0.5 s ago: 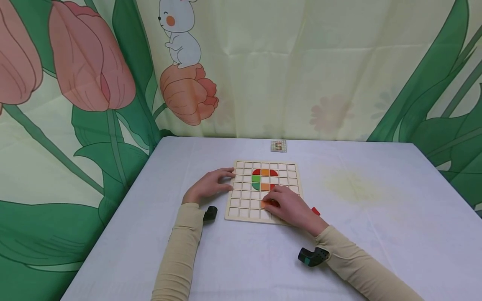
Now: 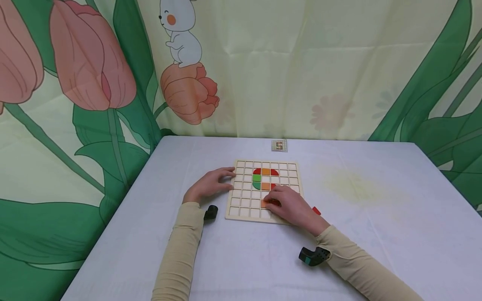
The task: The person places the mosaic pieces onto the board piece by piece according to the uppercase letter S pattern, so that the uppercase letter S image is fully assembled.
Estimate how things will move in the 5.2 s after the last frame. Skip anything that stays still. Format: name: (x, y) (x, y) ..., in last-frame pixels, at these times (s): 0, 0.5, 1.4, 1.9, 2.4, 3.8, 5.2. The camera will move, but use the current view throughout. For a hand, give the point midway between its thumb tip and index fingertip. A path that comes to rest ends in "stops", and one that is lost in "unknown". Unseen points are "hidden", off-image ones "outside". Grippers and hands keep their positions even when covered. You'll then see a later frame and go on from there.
red quarter-circle mosaic piece: (316, 212) (316, 212) (316, 212) (315, 209) (313, 203) (264, 201) (255, 202)
right hand: (268, 206) (294, 201) (341, 209) (312, 211) (314, 206) (265, 203) (257, 205)

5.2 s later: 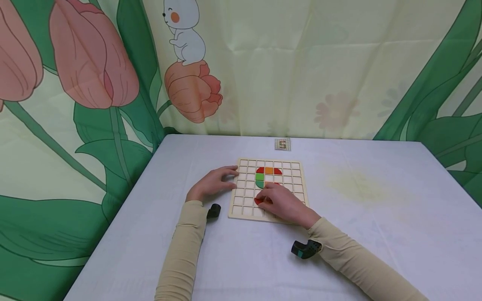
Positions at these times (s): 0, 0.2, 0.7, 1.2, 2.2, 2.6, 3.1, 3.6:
right hand: (260, 204) (260, 204) (261, 205) (261, 205) (261, 204) (262, 204) (309, 167) (326, 159)

